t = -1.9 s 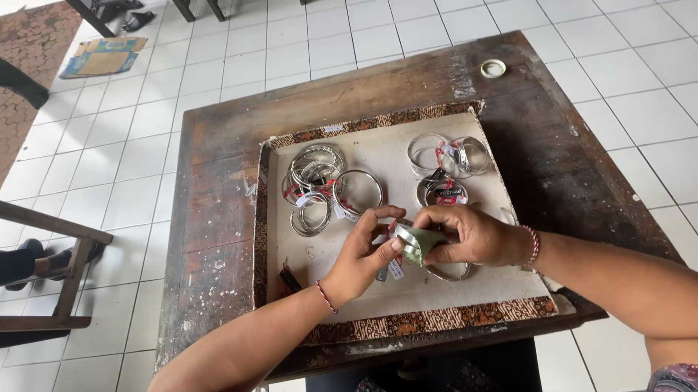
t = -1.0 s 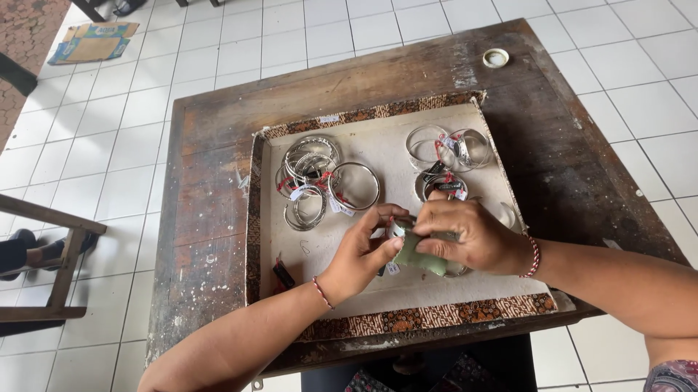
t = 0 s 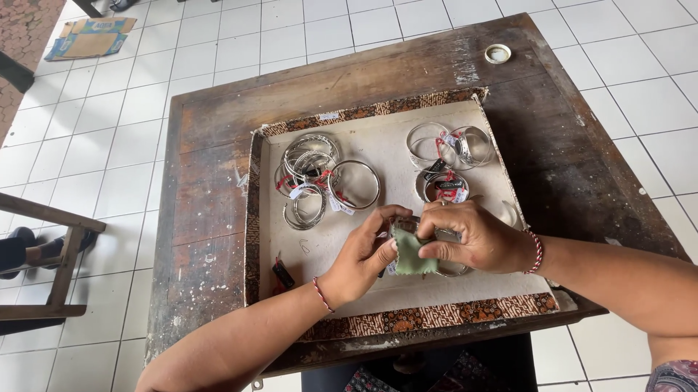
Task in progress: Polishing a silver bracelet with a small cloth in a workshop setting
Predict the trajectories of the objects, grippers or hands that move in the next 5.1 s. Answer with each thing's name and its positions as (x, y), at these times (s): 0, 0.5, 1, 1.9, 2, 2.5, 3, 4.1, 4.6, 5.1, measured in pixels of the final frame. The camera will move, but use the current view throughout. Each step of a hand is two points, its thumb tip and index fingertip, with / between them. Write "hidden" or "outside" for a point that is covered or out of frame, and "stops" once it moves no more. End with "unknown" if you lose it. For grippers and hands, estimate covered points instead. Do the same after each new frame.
left hand: (396, 235)/(406, 210) (395, 230)/(413, 208) (393, 230)/(414, 212) (401, 235)/(417, 210) (408, 243)/(417, 215) (399, 235)/(413, 208) (407, 245)/(413, 214) (392, 240)/(405, 217) (404, 247)/(408, 219) (398, 242)/(408, 217)
right hand: (419, 247)/(426, 250) (418, 243)/(424, 250) (418, 235)/(427, 239) (419, 252)/(430, 244) (418, 241)/(430, 246) (419, 249)/(426, 250) (411, 258)/(427, 252) (414, 252)/(430, 257) (415, 262)/(434, 262) (418, 258)/(432, 256)

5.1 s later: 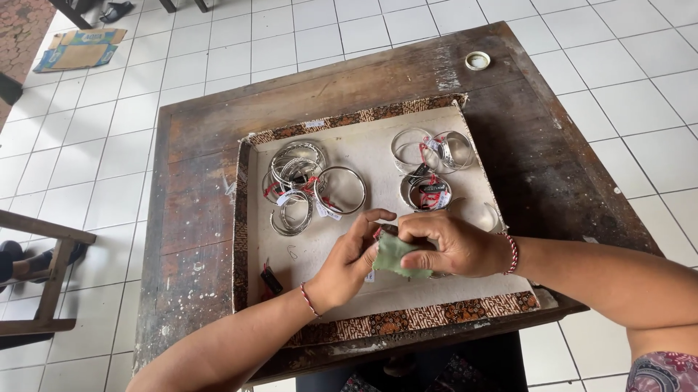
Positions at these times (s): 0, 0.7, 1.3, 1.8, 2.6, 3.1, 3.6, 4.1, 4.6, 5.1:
right hand: (399, 259)/(414, 257) (400, 265)/(418, 261) (399, 254)/(412, 249) (402, 253)/(412, 248) (399, 257)/(413, 250) (399, 253)/(414, 247) (402, 257)/(415, 252) (405, 272)/(418, 257) (407, 261)/(417, 257) (405, 256)/(401, 248)

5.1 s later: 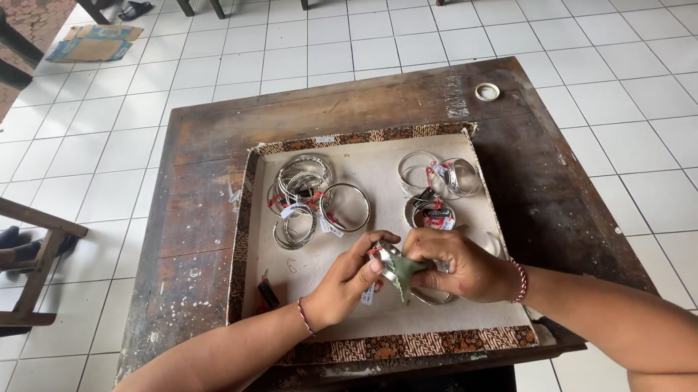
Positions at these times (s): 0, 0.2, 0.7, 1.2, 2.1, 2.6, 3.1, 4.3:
small green polishing cloth: (405, 272) (405, 277) (402, 274) (397, 257) (400, 287) (399, 285) (400, 282) (394, 269)
left hand: (381, 263)/(396, 243) (392, 283)/(403, 249) (390, 270)/(402, 247) (380, 260)/(392, 237) (382, 265)/(391, 249) (380, 263)/(390, 246) (393, 279)/(395, 251) (372, 251)/(382, 252)
right hand: (408, 283)/(405, 275) (408, 292)/(423, 282) (408, 284)/(413, 281) (406, 270)/(409, 256) (410, 280)/(413, 278) (412, 274)/(413, 271) (409, 286)/(410, 280) (411, 275)/(409, 268)

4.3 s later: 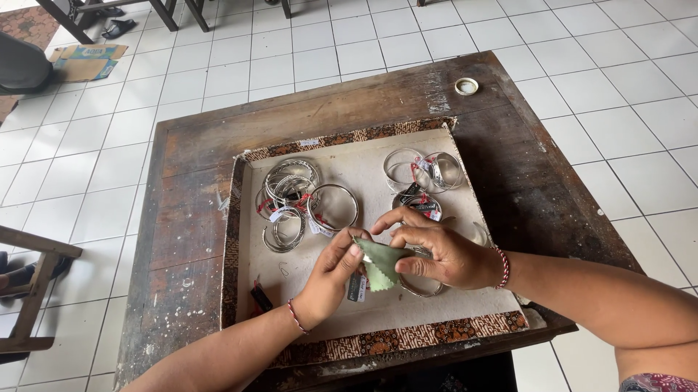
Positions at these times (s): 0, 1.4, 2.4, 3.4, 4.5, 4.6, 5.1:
wide silver bracelet with tags: (364, 249) (380, 252) (372, 252) (369, 237) (377, 245) stops
small green polishing cloth: (381, 264) (396, 270) (386, 260) (390, 246) (396, 256) (392, 260) (389, 260)
left hand: (360, 248)/(370, 248) (378, 264)/(379, 237) (366, 254)/(378, 226) (365, 245)/(365, 201) (374, 255)/(374, 214) (367, 249)/(370, 212) (367, 249)/(377, 215)
right hand: (396, 268)/(395, 261) (396, 273)/(414, 266) (391, 264)/(400, 268) (387, 259)/(401, 252) (390, 253)/(410, 259) (389, 254)/(404, 261) (393, 247)/(384, 247)

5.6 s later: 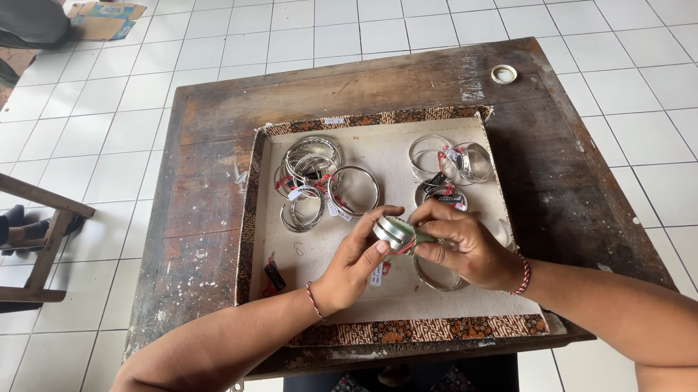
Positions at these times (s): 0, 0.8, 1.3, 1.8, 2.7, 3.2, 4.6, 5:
wide silver bracelet with tags: (395, 233) (398, 239) (400, 238) (405, 237) (399, 222) (404, 226) (376, 204) (384, 206)
small green polishing cloth: (419, 236) (411, 249) (412, 248) (414, 251) (407, 234) (411, 241) (393, 202) (397, 217)
left hand: (381, 240)/(395, 208) (407, 257)/(402, 226) (410, 260)/(402, 216) (401, 255)/(402, 212) (412, 250)/(406, 188) (414, 249)/(412, 194) (380, 214)/(393, 205) (383, 218)/(384, 189)
right hand: (410, 245)/(405, 249) (413, 251)/(413, 253) (412, 246)/(415, 250) (410, 252)/(417, 255) (402, 238)/(404, 233) (402, 245)/(414, 238) (425, 217)/(391, 206) (414, 256)/(382, 226)

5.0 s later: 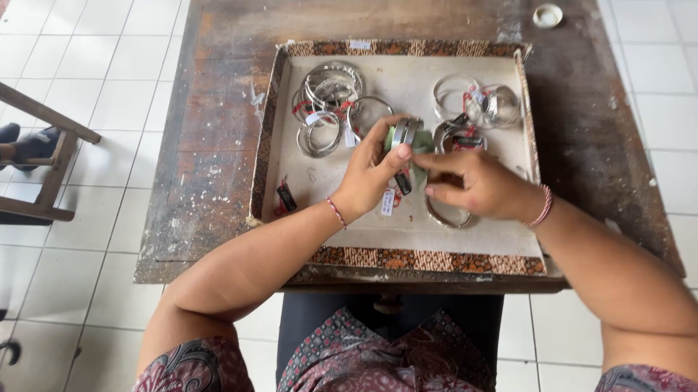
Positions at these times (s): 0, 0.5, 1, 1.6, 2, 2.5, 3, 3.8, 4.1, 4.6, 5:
wide silver bracelet with tags: (406, 135) (416, 139) (430, 152) (411, 133) (405, 127) (416, 138) (419, 141) (411, 132) (403, 130) stops
small green polishing cloth: (418, 148) (426, 130) (424, 161) (432, 136) (421, 119) (416, 154) (435, 151) (433, 135) (429, 130) (424, 137) (424, 137)
left hand: (405, 144)/(408, 119) (427, 166)/(418, 112) (443, 185)/(430, 113) (413, 148)/(418, 110) (408, 139)/(419, 126) (426, 174)/(419, 108) (428, 173)/(420, 104) (413, 146)/(417, 112) (405, 140)/(417, 118) (402, 143)/(405, 104) (402, 139)/(406, 115)
right hand: (429, 189)/(401, 155) (432, 172)/(415, 148) (460, 184)/(434, 162) (444, 163)/(414, 144) (453, 149)/(416, 122) (442, 192)/(421, 177) (471, 193)/(427, 166) (455, 151)/(418, 136) (456, 144)/(417, 130) (440, 164)/(416, 140) (450, 154)/(416, 131)

